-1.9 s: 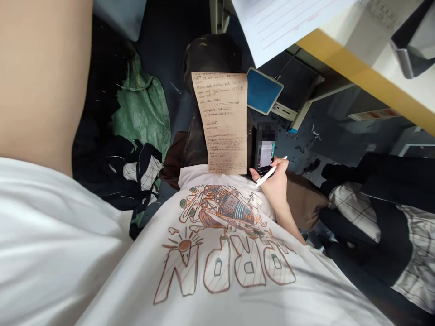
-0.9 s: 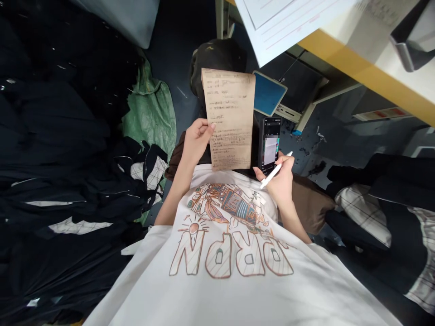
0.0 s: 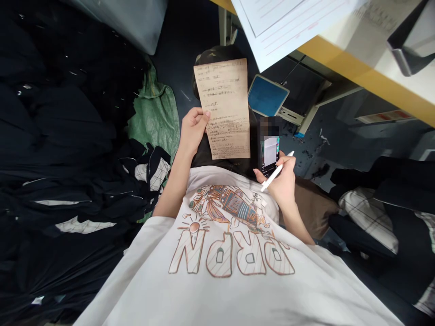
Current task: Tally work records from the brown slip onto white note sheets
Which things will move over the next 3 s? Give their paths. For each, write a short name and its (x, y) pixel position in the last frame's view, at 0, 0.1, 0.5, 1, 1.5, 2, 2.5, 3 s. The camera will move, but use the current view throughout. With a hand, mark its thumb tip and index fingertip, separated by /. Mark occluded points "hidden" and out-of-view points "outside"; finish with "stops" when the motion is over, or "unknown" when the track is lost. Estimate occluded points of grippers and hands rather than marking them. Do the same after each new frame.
brown handwritten slip: (225, 110) (225, 109) (221, 109) (220, 111) (224, 111) (228, 103) (209, 107) (212, 112)
black smartphone: (270, 148) (270, 146) (268, 147) (267, 147) (267, 148) (250, 128) (242, 122) (248, 120)
white pen: (277, 171) (277, 171) (276, 170) (276, 170) (276, 171) (257, 150) (257, 153) (298, 153)
left hand: (211, 110)/(210, 116) (211, 111)/(209, 117) (207, 114)/(206, 119) (207, 115)/(206, 119) (211, 113)/(210, 119) (219, 107)/(222, 117) (214, 122)/(232, 129) (201, 114)/(230, 126)
right hand: (256, 172)/(279, 165) (255, 172)/(279, 165) (255, 171)/(277, 164) (255, 172)/(277, 164) (254, 172)/(277, 165) (241, 150)/(256, 145) (240, 153)/(255, 146) (274, 138)/(286, 136)

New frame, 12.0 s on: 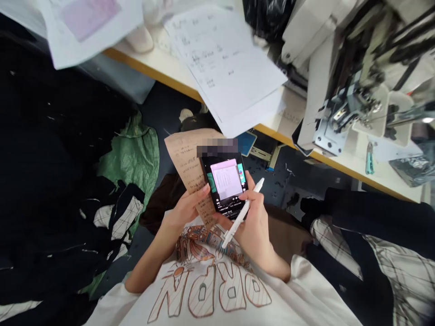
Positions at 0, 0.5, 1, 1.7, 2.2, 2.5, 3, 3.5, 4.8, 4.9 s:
white pen: (243, 214) (227, 195) (227, 204) (249, 201) (260, 210) (255, 201) (270, 193) (250, 114) (257, 73) (252, 79)
white lined note sheet with numbered entries: (221, 63) (221, 63) (221, 63) (221, 63) (241, 79) (232, 5) outside outside stops
white lined note sheet with short tallies: (248, 118) (248, 118) (248, 118) (248, 118) (248, 118) (248, 118) (248, 118) (230, 82) (219, 79) (218, 81)
right hand: (219, 211)/(238, 199) (218, 196)/(225, 189) (214, 205)/(224, 197) (241, 193)/(241, 188) (255, 195)/(249, 191) (249, 202)/(250, 203) (257, 175)/(251, 187) (237, 112)/(236, 108) (247, 63)/(241, 58) (237, 62)/(230, 62)

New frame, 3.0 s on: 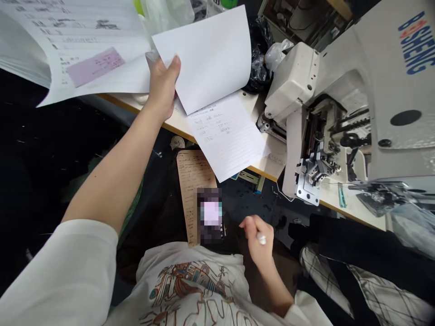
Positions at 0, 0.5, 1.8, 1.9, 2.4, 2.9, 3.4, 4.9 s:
white pen: (260, 237) (241, 162) (245, 130) (241, 134) (228, 119) (228, 119) (227, 116) (245, 122)
white lined note sheet with numbered entries: (207, 59) (208, 66) (209, 69) (209, 70) (208, 68) (208, 69) (209, 68) hidden
white lined note sheet with short tallies: (226, 136) (224, 134) (214, 133) stops
left hand: (178, 57)/(180, 44) (180, 59)/(185, 55) (184, 67)/(182, 60) stops
right hand: (247, 219)/(242, 229) (229, 161)/(228, 155) (238, 125)/(232, 118) (229, 122)/(224, 120) (203, 127)/(210, 131) (204, 129)/(211, 132) (205, 128)/(211, 131) (224, 114)/(223, 115)

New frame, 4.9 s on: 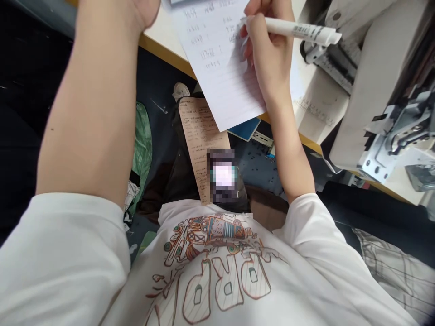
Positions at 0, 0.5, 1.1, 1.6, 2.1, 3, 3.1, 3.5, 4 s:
white pen: (292, 30) (271, 25) outside outside outside (304, 22) (276, 50) (249, 60) hidden
white lined note sheet with numbered entries: hidden hidden outside outside outside outside outside outside (249, 63)
right hand: (252, 15)/(250, 15) (249, 25)/(261, 45) (238, 33)/(255, 41) (245, 21)/(257, 41) (245, 19)/(259, 40) outside/(263, 17) (270, 17)/(262, 24) (280, 112)/(276, 90) (209, 201)/(239, 174)

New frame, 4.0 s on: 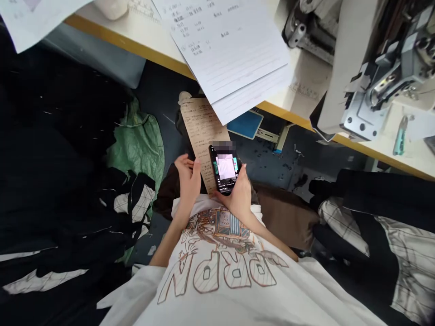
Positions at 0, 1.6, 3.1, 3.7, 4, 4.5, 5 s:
brown handwritten slip: (203, 139) (198, 166) (181, 187) stops
black smartphone: (224, 168) (233, 176) (214, 167) stops
left hand: (199, 159)/(191, 157) (214, 192)/(215, 181) (199, 188)/(203, 180) (198, 188)/(203, 178) (200, 187)/(204, 178) (200, 190)/(201, 178) (200, 188)/(204, 181)
right hand: (215, 191)/(241, 164) (240, 199)/(263, 156) (231, 187)/(238, 157) stops

